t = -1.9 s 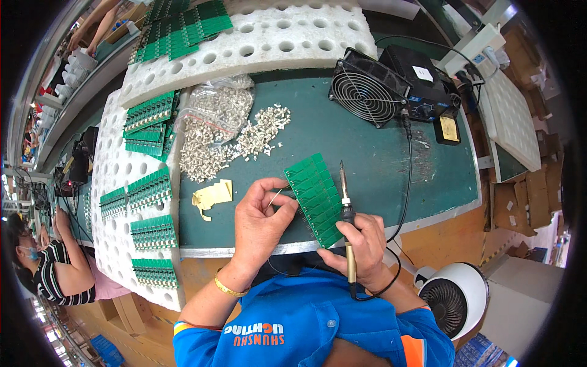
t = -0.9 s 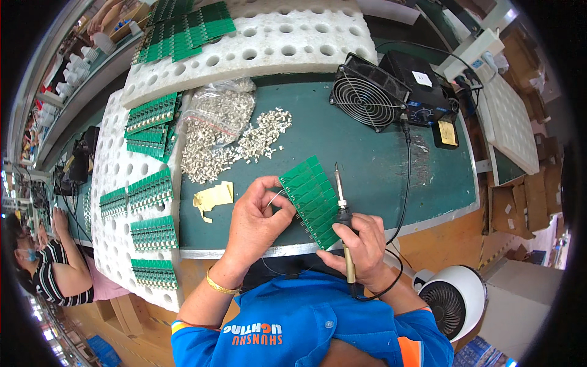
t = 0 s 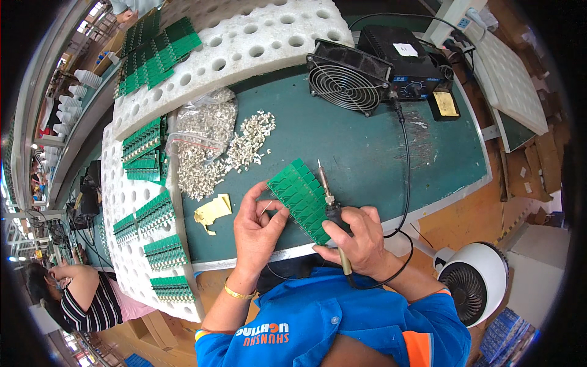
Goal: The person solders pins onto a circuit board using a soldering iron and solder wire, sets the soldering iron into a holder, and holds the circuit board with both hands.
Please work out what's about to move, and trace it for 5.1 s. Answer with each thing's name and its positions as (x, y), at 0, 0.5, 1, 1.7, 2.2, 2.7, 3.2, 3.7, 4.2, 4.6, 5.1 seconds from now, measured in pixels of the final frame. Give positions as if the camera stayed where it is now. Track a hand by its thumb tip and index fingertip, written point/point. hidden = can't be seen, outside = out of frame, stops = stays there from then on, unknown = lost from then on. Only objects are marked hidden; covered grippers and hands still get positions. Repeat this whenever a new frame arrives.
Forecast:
soldering iron with gold handle: (337, 224) (339, 221) (356, 219) (298, 183) (292, 190) (306, 194) (303, 199) (321, 195) (356, 227) stops
thin solder wire: (266, 207) (265, 202) (266, 207) (277, 198) (281, 206) (281, 207) (284, 203) (286, 200) stops
left hand: (285, 211)/(266, 183) (284, 206)/(269, 182) (284, 203)/(270, 184) (294, 204)/(282, 185) (296, 203)/(284, 186) (294, 204)/(279, 190) (288, 204)/(285, 207) stops
right hand: (320, 245)/(327, 224) (322, 249)/(328, 222) (354, 231)/(345, 214) (287, 198)/(283, 183) (287, 204)/(278, 194) (300, 204)/(294, 194) (299, 206)/(292, 198) (313, 209)/(310, 195) (353, 239)/(347, 225) (348, 239)/(341, 228) (350, 236)/(342, 225)

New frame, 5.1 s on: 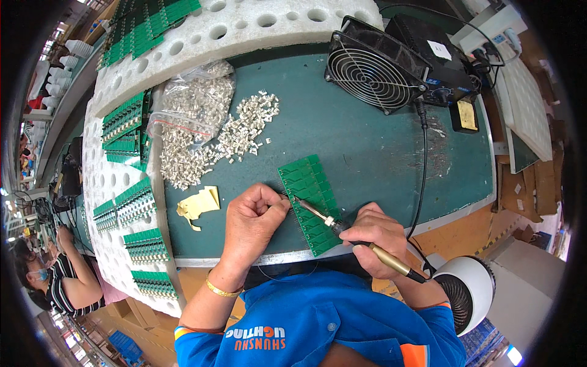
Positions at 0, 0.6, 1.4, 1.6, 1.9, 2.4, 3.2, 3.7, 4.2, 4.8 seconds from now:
soldering iron with gold handle: (358, 239) (358, 235) (356, 248) (355, 247) (355, 247) (359, 245) (354, 239) (349, 248) (336, 255) (328, 258)
thin solder wire: (286, 197) (285, 197) (286, 200) (287, 200) (287, 201) (284, 195) (275, 200) (274, 205) (278, 203) (282, 201)
right hand: (351, 246)/(346, 236) (352, 242)/(346, 233) (346, 258)/(343, 241) (344, 259)/(342, 241) (345, 260)/(343, 242) (348, 258)/(346, 239) (347, 247)/(347, 229) (340, 256)/(343, 241) (326, 268)/(333, 248) (316, 274)/(326, 254)

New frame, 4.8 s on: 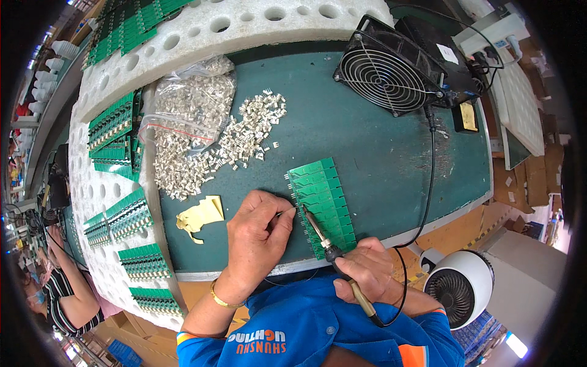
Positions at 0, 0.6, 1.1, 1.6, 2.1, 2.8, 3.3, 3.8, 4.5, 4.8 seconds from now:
soldering iron with gold handle: (340, 264) (354, 266) (347, 266) (341, 267) (352, 269) (375, 238) (378, 223) (387, 228) (380, 230) (379, 229)
thin solder wire: (290, 208) (279, 208) (275, 208) (276, 211) (276, 209) (275, 207) (277, 207) (283, 207) (292, 206) (294, 205)
left hand: (290, 212)/(288, 210) (281, 209)/(277, 210) (277, 210)/(271, 212) (280, 209)/(273, 213) stops
right hand: (329, 281)/(339, 261) (340, 282)/(350, 262) (336, 283)/(344, 261) (330, 281)/(339, 263) (338, 285)/(350, 263) (369, 247)/(363, 245) (375, 237)/(366, 227) (387, 244)/(385, 231) (376, 240)/(367, 235) (375, 240)/(366, 233)

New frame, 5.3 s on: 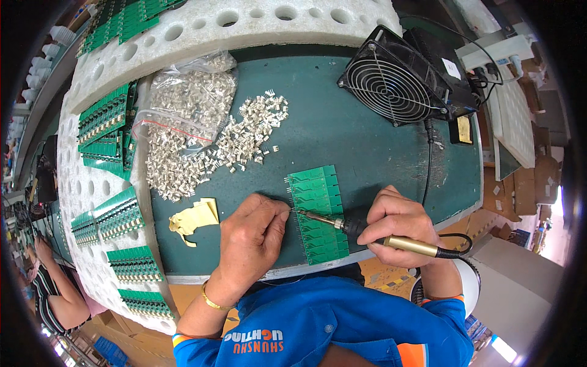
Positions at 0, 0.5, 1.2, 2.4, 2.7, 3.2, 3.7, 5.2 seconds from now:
green circuit board panel: (318, 214) (318, 214) (318, 214) (318, 214) (318, 214) (318, 214) (318, 214) (248, 264)
soldering iron with gold handle: (375, 235) (376, 235) (382, 230) (513, 202) (515, 164) (487, 121) (504, 137) (504, 137)
thin solder wire: (292, 210) (292, 212) (270, 203) hidden hidden hidden hidden hidden
left hand: (282, 214)/(285, 209) (282, 215)/(284, 211) (264, 208)/(263, 208) (282, 251)/(283, 241) (283, 249)/(280, 240) (283, 249)/(280, 243) (286, 244)/(282, 235) (219, 287)/(228, 277)
right hand: (370, 245)/(362, 241) (370, 247)/(364, 240) (363, 244)/(365, 227) (499, 190)/(499, 179) (508, 144)/(502, 145) (469, 107)/(474, 102) (389, 228)/(396, 207) (280, 280)/(275, 273)

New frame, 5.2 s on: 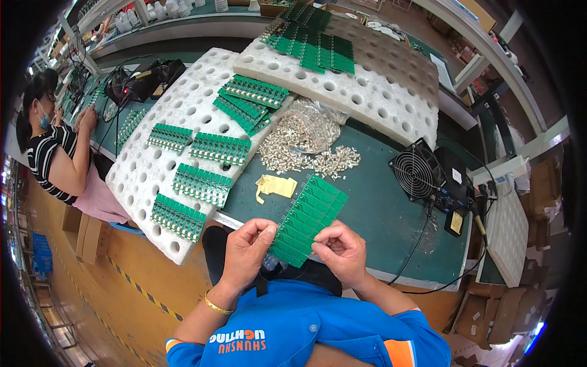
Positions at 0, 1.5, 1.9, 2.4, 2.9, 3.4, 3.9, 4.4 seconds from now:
green circuit board panel: (306, 220) (306, 226) (305, 227) (305, 227) (304, 228) (304, 228) (302, 226) (297, 228)
right hand: (314, 247)/(315, 239) (305, 255)/(309, 249) (303, 256)/(308, 250) (304, 254)/(308, 248) (303, 249)/(307, 244) (302, 250)/(306, 245) (306, 249)/(307, 242) (307, 248)/(309, 241)

